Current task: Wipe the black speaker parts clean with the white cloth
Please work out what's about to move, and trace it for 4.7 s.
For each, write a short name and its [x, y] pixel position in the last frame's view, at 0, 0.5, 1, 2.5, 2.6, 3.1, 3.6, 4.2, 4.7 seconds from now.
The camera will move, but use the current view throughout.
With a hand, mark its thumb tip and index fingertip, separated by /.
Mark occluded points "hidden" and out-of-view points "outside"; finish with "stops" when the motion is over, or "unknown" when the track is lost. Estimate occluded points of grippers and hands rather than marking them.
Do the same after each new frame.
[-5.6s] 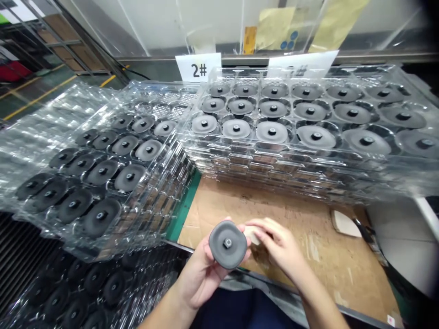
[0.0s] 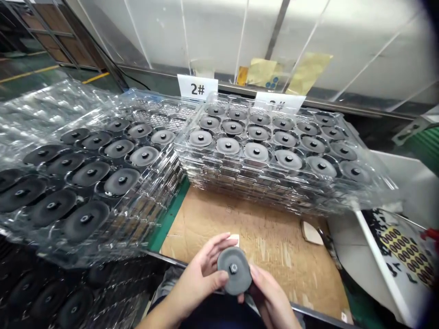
white cloth pad: [235, 239] [235, 239] [235, 239] [254, 242] [245, 265] [264, 255] [249, 241] [268, 258] [263, 244]
black speaker part: [234, 270] [231, 258] [222, 254] [265, 271] [262, 257] [271, 287] [259, 272] [255, 260] [242, 251]
left hand: [228, 279]/[230, 237] [220, 262]/[232, 238] [208, 255]/[222, 237] [262, 278]/[259, 239] [267, 280]/[262, 242] [275, 291]/[278, 271] [257, 281]/[258, 243] [253, 267]/[254, 237] [237, 254]/[240, 230]
right hand: [250, 265]/[237, 289] [244, 252]/[235, 277] [223, 271]/[215, 269] [264, 266]/[256, 247] [270, 283]/[262, 262] [276, 270]/[257, 261] [274, 257]/[259, 245] [284, 269]/[273, 250] [267, 257]/[256, 241]

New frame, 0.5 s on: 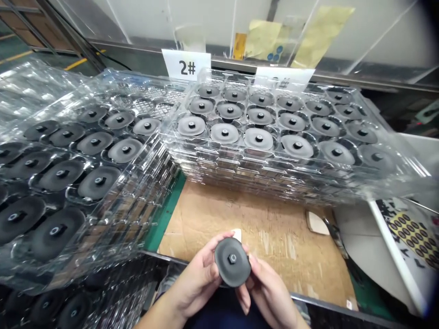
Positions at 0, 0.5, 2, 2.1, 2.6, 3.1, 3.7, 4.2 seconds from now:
white cloth pad: [237, 235] [237, 235] [258, 247] [248, 275] [272, 264] [252, 247] [274, 263] [268, 247]
black speaker part: [233, 261] [222, 256] [272, 283] [269, 265] [281, 305] [265, 285] [260, 269] [244, 257]
left hand: [220, 271]/[232, 237] [206, 261]/[222, 237] [271, 296]/[264, 241] [276, 299]/[268, 246] [288, 316]/[287, 280] [264, 303]/[262, 245] [259, 282]/[258, 239] [239, 262]/[242, 230]
right hand: [247, 253]/[237, 281] [224, 278]/[216, 270] [272, 279]/[262, 258] [280, 298]/[270, 278] [288, 287]/[264, 278] [283, 268]/[265, 254] [294, 278]/[282, 258] [274, 264]/[261, 247]

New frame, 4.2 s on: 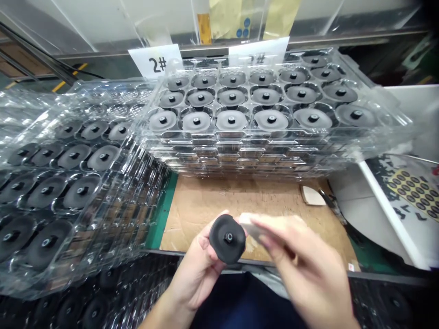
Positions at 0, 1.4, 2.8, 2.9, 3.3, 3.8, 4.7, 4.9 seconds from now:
white cloth pad: [250, 226] [235, 263] [255, 252] [246, 253] [234, 267] [232, 253] [221, 236] [242, 273]
black speaker part: [228, 239] [228, 239] [235, 247] [232, 244] [225, 237] [221, 226] [224, 233] [218, 234]
left hand: [219, 244]/[227, 215] [233, 241]/[229, 214] [239, 259]/[230, 217] [234, 251]/[228, 215] [225, 243]/[220, 211] [215, 229]/[213, 207] [219, 242]/[221, 210] [213, 247]/[219, 209]
right hand: [254, 241]/[238, 226] [235, 246]/[220, 239] [262, 263]/[245, 253] [262, 264]/[243, 247] [249, 260]/[233, 250] [243, 240]/[230, 233] [229, 249]/[211, 242] [245, 259]/[231, 255]

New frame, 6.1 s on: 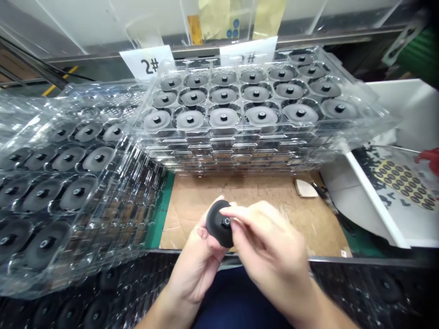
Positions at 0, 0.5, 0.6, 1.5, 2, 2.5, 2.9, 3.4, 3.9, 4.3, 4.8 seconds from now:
white cloth pad: [254, 282] [263, 273] [263, 273] [273, 268] [262, 229] [255, 230] [232, 239] [222, 206] [232, 222] [255, 207] [209, 243]
black speaker part: [224, 223] [222, 219] [219, 221] [225, 229] [223, 226] [223, 223] [227, 228] [231, 243] [237, 251] [224, 245] [225, 246]
left hand: [217, 233]/[217, 200] [214, 219]/[221, 207] [210, 220]/[216, 207] [215, 228]/[222, 214] [212, 226]/[223, 215] [216, 224]/[222, 209] [234, 232]/[233, 210] [236, 244]/[235, 210] [248, 251]/[251, 226] [218, 253]/[230, 218] unknown
right hand: [245, 232]/[230, 216] [255, 218]/[251, 212] [255, 224]/[250, 217] [276, 268]/[270, 266] [259, 236]/[258, 220] [263, 230]/[258, 224] [236, 237]/[221, 232] [237, 238]/[221, 226] [241, 243]/[219, 247] [259, 214]/[248, 207] [250, 242]/[227, 232]

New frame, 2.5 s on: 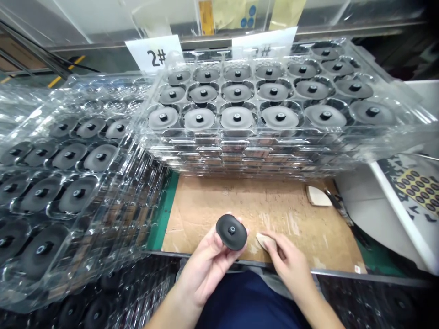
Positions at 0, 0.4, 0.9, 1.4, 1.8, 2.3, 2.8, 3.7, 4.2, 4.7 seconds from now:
white cloth pad: [265, 242] [252, 273] [240, 233] [254, 257] [272, 224] [229, 286] [244, 243] [261, 229] [217, 242] [250, 273]
black speaker part: [231, 232] [237, 241] [243, 262] [251, 275] [236, 265] [237, 266] [239, 267] [217, 240] [231, 246] [231, 253]
left hand: [224, 233]/[230, 216] [245, 247]/[243, 220] [250, 265]/[245, 222] [265, 277]/[266, 243] [231, 278]/[241, 231] unknown
right hand: [271, 239]/[266, 232] [249, 255]/[232, 248] [252, 260]/[235, 245] [260, 270]/[232, 270] [271, 225]/[259, 217] [269, 268]/[242, 254] [253, 255]/[228, 244] [260, 231]/[251, 221] [251, 253]/[235, 233] [249, 265]/[232, 260]

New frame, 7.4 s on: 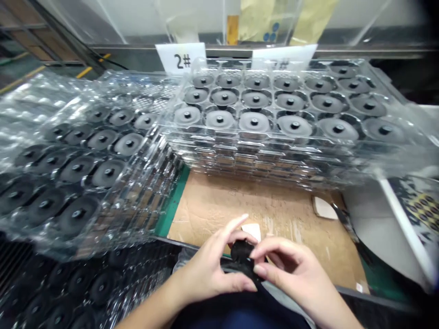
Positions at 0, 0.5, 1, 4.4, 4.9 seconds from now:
black speaker part: [244, 259] [84, 327] outside hidden hidden
left hand: [254, 288]/[245, 218] outside outside unknown

